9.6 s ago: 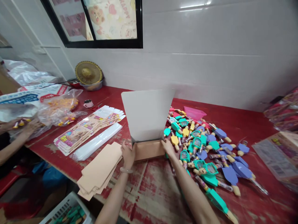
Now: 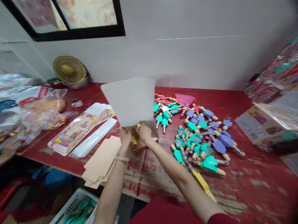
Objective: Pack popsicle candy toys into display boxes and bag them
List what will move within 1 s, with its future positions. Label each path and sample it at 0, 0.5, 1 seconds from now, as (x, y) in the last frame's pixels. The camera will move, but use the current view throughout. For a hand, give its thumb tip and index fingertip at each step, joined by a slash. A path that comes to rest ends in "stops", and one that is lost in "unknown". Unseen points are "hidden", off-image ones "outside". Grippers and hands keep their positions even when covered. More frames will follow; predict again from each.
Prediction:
right hand: (136, 128)/(141, 127) (160, 124)/(163, 124) (164, 121)/(170, 121)

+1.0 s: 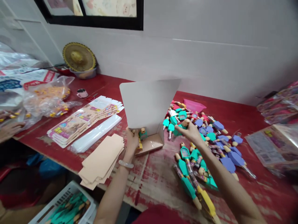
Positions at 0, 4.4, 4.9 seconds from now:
cardboard display box with white lid: (147, 116) hidden (114, 133)
pink plastic scoop: (194, 106) (173, 108) (147, 88)
bunch of yellow popsicle candy toys: (139, 143) hidden (121, 150)
green popsicle candy toy: (180, 128) (133, 146) (133, 146)
right hand: (174, 127)/(179, 128) (181, 110)/(174, 107) (151, 93)/(148, 89)

